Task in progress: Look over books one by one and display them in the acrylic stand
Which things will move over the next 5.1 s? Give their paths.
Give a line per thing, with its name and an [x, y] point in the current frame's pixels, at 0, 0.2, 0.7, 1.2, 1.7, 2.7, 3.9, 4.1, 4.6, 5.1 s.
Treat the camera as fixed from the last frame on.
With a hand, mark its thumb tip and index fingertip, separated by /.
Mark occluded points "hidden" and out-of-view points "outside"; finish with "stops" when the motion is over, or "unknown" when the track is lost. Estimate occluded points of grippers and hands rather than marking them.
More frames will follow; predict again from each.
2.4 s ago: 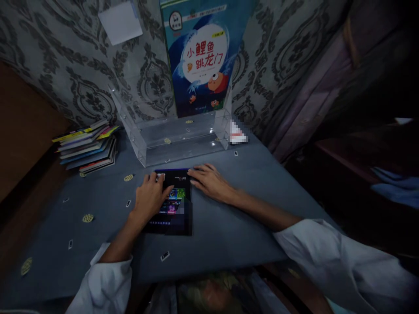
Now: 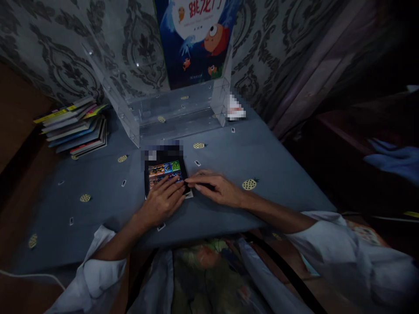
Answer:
dark blue paperback book: [165, 173] [165, 173] [165, 173] [165, 173] [165, 173] [165, 173] [165, 173] [165, 173] [164, 175] [167, 183]
left hand: [182, 196]/[189, 189] [181, 196]/[189, 189] [185, 200]/[189, 188] [168, 228]/[165, 197] [159, 227]/[156, 200] [184, 162]/[184, 149] [154, 165]/[154, 154] [154, 165]/[154, 154] [154, 166]/[154, 154] [157, 174]/[157, 162]
right hand: [195, 186]/[182, 182] [195, 188]/[182, 186] [197, 204]/[187, 202] [197, 204]/[186, 201] [197, 204]/[186, 201] [198, 204]/[187, 200] [165, 164]/[166, 147] [164, 164]/[167, 148] [169, 193]/[167, 162] [179, 221]/[172, 184]

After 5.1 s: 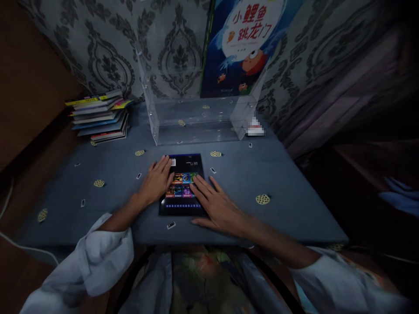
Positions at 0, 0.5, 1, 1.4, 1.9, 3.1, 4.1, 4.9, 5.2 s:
dark blue paperback book: [183, 183] [192, 216] [203, 208] [198, 165] [195, 159] [196, 169] stops
left hand: [172, 173]/[173, 161] [178, 200]/[180, 184] [162, 192]/[181, 187] [182, 177]/[178, 162] [184, 175]/[175, 152] [182, 157]/[184, 149] [187, 159]/[191, 148] [194, 166]/[211, 162] [200, 179]/[216, 178]
right hand: [190, 222]/[187, 185] [215, 239]/[195, 225] [229, 220]/[216, 205] [211, 177]/[209, 178] [208, 175]/[209, 167] [186, 166]/[180, 156] [208, 150]/[199, 144] [209, 150]/[200, 144] [205, 153]/[200, 144]

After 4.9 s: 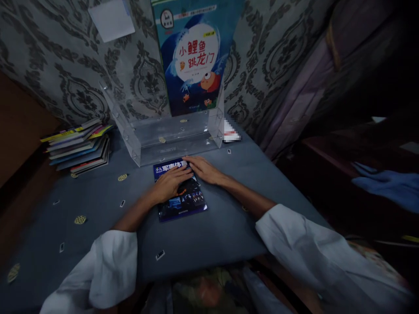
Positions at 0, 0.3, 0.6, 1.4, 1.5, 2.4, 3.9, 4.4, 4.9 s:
left hand: [178, 183]/[194, 176] [185, 196]/[201, 191] [193, 214]/[207, 209] [159, 175]/[163, 166] [158, 175]/[163, 167] [159, 176]/[163, 169] [166, 172]/[172, 166] [170, 171]/[178, 163] [176, 171]/[181, 163]
right hand: [189, 164]/[181, 159] [186, 168]/[181, 159] [185, 172]/[180, 161] [170, 203]/[162, 190] [165, 214]/[154, 205] [177, 196]/[173, 182] [179, 177]/[178, 164] [182, 173]/[179, 164] [186, 168]/[181, 160]

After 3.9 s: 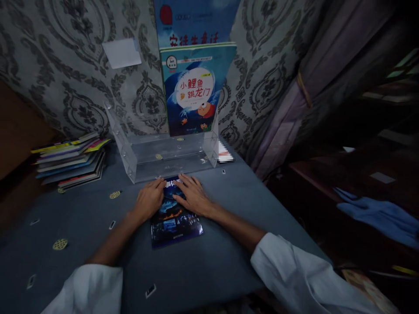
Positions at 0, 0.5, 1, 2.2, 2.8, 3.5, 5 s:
dark blue paperback book: [175, 209] [175, 209] [175, 209] [175, 209] [175, 209] [175, 209] [164, 215]
left hand: [161, 190]/[167, 183] [165, 189]/[174, 181] [171, 189]/[177, 181] [182, 206]/[191, 199] [188, 233]/[198, 216] [185, 287]/[185, 243] [163, 203]/[160, 190]
right hand: [173, 196]/[173, 182] [177, 192]/[174, 182] [181, 186]/[177, 178] [196, 209]/[185, 198] [203, 243]/[190, 228] [197, 260]/[184, 239] [179, 236]/[172, 223]

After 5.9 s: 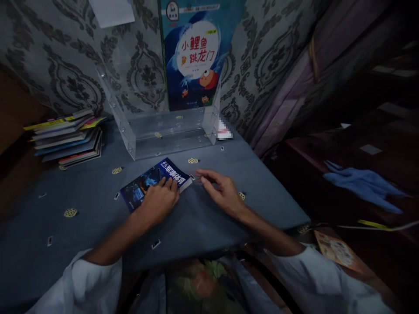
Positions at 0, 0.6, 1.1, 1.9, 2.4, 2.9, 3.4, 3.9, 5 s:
dark blue paperback book: [156, 187] [160, 189] [165, 186] [165, 190] [179, 169] [173, 169] [173, 158] [181, 138] [204, 74]
left hand: [177, 190]/[176, 185] [147, 191]/[146, 183] [176, 211]/[177, 200] unknown
right hand: [201, 179]/[193, 172] [184, 189]/[177, 181] [182, 176]/[173, 171] [178, 193]/[176, 174] [197, 156]/[194, 143] [193, 171]/[191, 150] [195, 163]/[189, 147] [201, 145]/[196, 135] [226, 79]/[223, 75]

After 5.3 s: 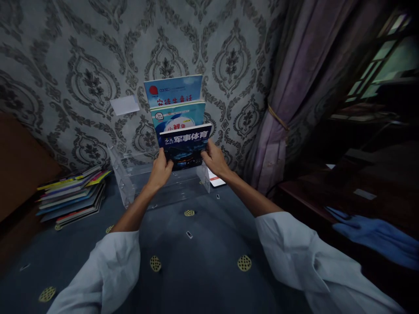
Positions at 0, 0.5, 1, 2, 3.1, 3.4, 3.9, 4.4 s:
dark blue paperback book: [186, 148] [185, 157] stops
left hand: [170, 161]/[170, 148] [172, 164]/[169, 160] [171, 166]/[168, 168] [171, 166]/[170, 169] [170, 167]/[169, 169] [170, 166]/[169, 169] [171, 166]/[169, 169] [173, 168]/[169, 163]
right hand: [203, 151]/[199, 147] [204, 152]/[201, 147] [204, 151]/[200, 149] [206, 153]/[203, 153] [207, 154]/[206, 155] [207, 155]/[205, 155] [215, 148]/[209, 148] [222, 140]/[217, 140]

